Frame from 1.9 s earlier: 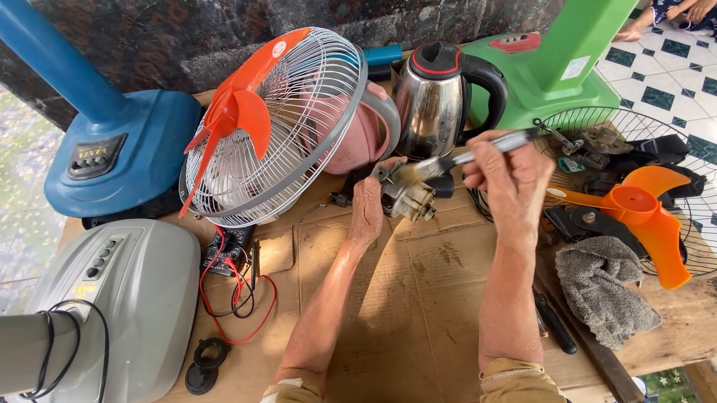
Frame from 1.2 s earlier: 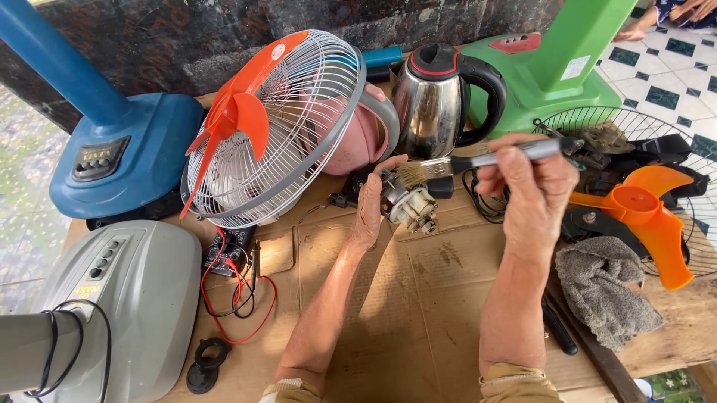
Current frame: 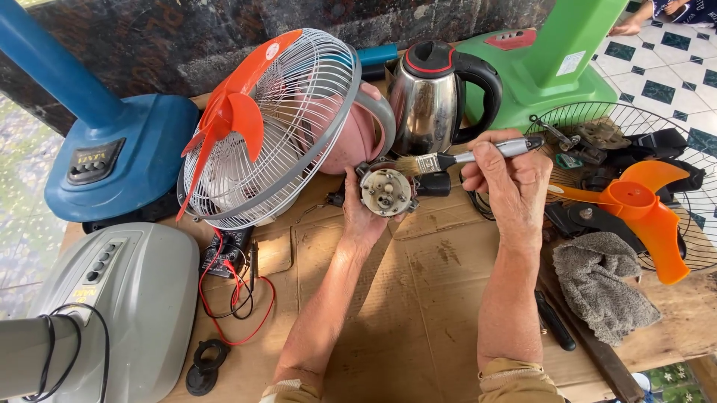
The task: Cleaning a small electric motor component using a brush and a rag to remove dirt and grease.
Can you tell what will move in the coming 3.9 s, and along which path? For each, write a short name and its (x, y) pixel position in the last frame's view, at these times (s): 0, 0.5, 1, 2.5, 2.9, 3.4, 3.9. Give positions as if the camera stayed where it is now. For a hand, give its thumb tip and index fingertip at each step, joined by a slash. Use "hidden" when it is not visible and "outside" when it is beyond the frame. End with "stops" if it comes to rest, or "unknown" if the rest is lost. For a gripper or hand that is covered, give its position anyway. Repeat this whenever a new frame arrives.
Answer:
paintbrush with silver and black handle: (468, 156) (479, 158) (483, 177) (486, 167) (488, 165) (474, 193) (494, 167)
left hand: (346, 162)/(387, 175) (354, 158)/(393, 175) (354, 161)/(398, 174) (362, 162)/(399, 181) (365, 163)/(403, 183) (347, 166)/(386, 176) (362, 167)/(405, 178)
right hand: (477, 142)/(469, 151) (490, 141)/(479, 149) (487, 156)/(481, 169) (500, 149)/(486, 158) (499, 149)/(489, 158) (473, 176)/(469, 184) (511, 157)/(493, 160)

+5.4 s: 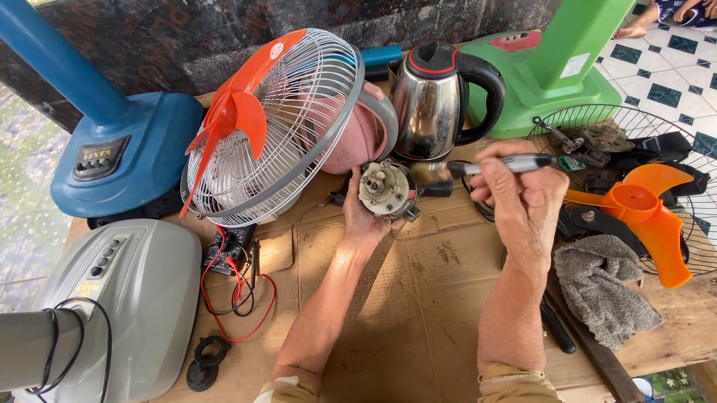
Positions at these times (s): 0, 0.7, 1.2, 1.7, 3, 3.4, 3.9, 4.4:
small electric motor with cream plastic gearbox: (387, 189) (391, 190) (388, 186) (392, 185) (413, 199) (413, 200) (403, 188) (406, 182)
paintbrush with silver and black handle: (482, 168) (485, 185) (485, 187) (505, 182) (496, 184) (508, 175) (506, 181) (471, 184)
left hand: (348, 164)/(389, 179) (350, 165)/(391, 177) (346, 168)/(388, 172) (351, 171)/(399, 169) (379, 175)/(418, 184) (378, 175)/(417, 185) (361, 172)/(400, 171) (376, 181)/(375, 180)
right hand: (491, 152)/(479, 156) (493, 171)/(483, 176) (496, 172)/(485, 178) (523, 168)/(505, 169) (505, 169)/(491, 183) (528, 152)/(515, 158) (520, 160)/(506, 169) (475, 166)/(471, 174)

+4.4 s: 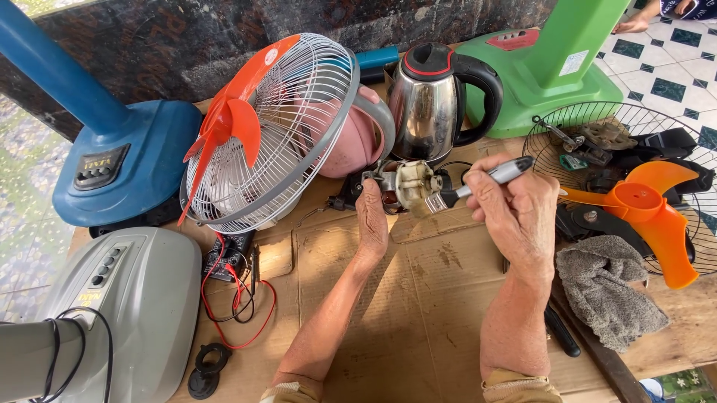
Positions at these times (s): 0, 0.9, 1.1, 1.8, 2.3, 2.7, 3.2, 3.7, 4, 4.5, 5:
paintbrush with silver and black handle: (468, 188) (468, 177) (480, 170) (489, 180) (478, 174) (484, 183) (488, 184) (504, 152) (475, 177) (509, 177) (474, 191)
left hand: (373, 185)/(373, 184) (364, 182)/(375, 167) (359, 178)/(389, 166) (369, 178)/(378, 164) (376, 179)/(376, 167) (374, 176)/(381, 173) (384, 179)/(382, 171) (403, 188)/(394, 164) (375, 178)/(387, 168) (395, 183)/(390, 169) (388, 180)/(386, 172)
right hand: (472, 169)/(468, 177) (468, 162)/(466, 170) (490, 156)/(482, 160) (506, 168)/(490, 172) (481, 164)/(477, 168) (495, 174)/(487, 188) (494, 170)/(486, 186) (516, 146)/(503, 147) (479, 166)/(477, 169) (527, 168)/(515, 167) (471, 183)/(471, 185)

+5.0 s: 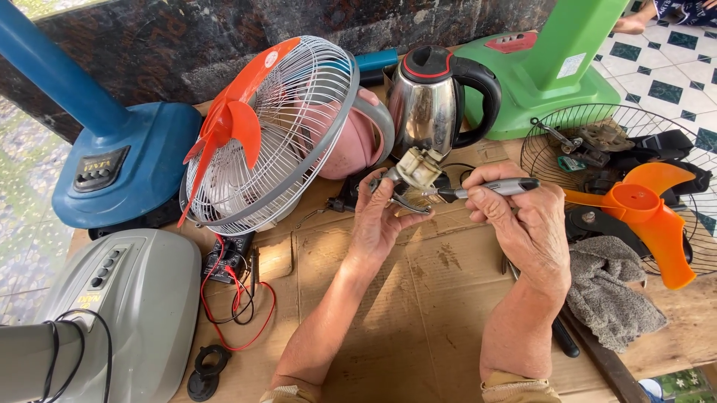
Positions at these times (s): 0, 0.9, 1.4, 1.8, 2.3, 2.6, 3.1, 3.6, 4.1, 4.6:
small electric motor with cream plastic gearbox: (412, 179) (415, 183) (400, 180) (403, 186) (404, 194) (392, 229) (404, 256) stops
paintbrush with silver and black handle: (473, 191) (484, 181) (510, 182) (497, 184) (515, 188) (454, 201) (428, 220) (419, 228) stops
left hand: (387, 181)/(385, 173) (382, 180)/(405, 177) (365, 178)/(403, 171) (370, 179)/(403, 170) (371, 178)/(413, 171) (360, 216)/(406, 213) (369, 230)/(420, 237) (371, 235)/(421, 240) (370, 236)/(417, 236) (369, 234)/(415, 237)
right hand: (469, 184)/(469, 186) (490, 174)/(479, 183) (518, 168)/(504, 178) (508, 170)/(495, 173) (538, 174)/(523, 174) (461, 191)/(455, 207) (428, 210)/(425, 213) (412, 222)/(427, 228) (410, 226)/(419, 232) (409, 231)/(416, 233)

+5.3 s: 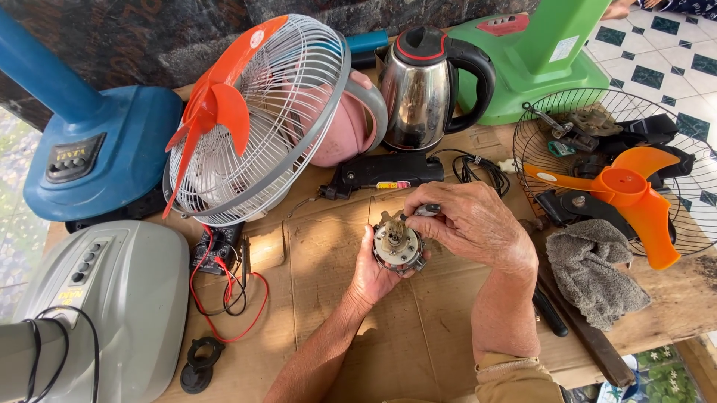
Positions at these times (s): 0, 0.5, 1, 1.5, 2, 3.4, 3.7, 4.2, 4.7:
paintbrush with silver and black handle: (414, 216) (400, 220) (444, 228) (455, 238) (449, 257) (470, 245) (483, 234) (478, 241) (476, 244)
right hand: (405, 216)/(412, 218) (388, 219)/(388, 219) (440, 233)/(442, 226) (472, 229)/(461, 229) (456, 249)/(450, 247) (482, 236)/(476, 235) (497, 224)/(491, 223) (490, 231)/(483, 230) (486, 236)/(481, 235)

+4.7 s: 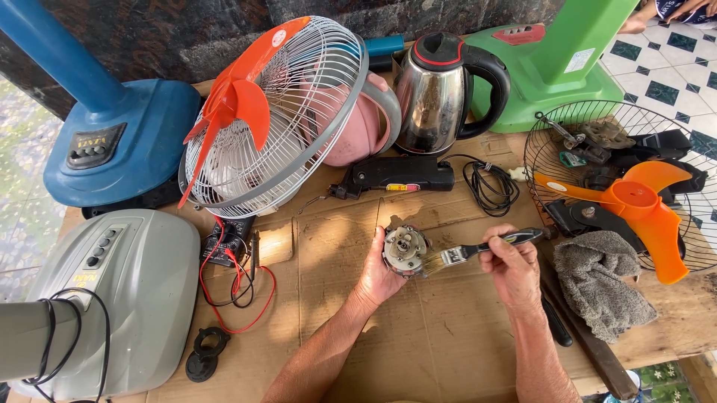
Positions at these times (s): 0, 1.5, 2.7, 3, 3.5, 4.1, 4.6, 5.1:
small electric motor with cream plastic gearbox: (406, 250) (404, 227) (407, 232) (407, 234) (408, 237) stops
paintbrush with silver and black handle: (482, 247) (489, 239) (487, 237) (491, 241) (484, 242) (501, 236) (493, 238) (498, 232)
left hand: (379, 225)/(414, 227) (375, 210)/(412, 212) (378, 213)/(411, 214) (378, 211)/(413, 214) (382, 215)/(414, 216) stops
right hand: (492, 239)/(487, 238) (500, 233)/(497, 230) (498, 231)/(493, 228) (502, 231)/(497, 229) (493, 233)/(488, 233) (513, 229)/(506, 228) (507, 233)/(503, 230) (513, 228)/(507, 224)

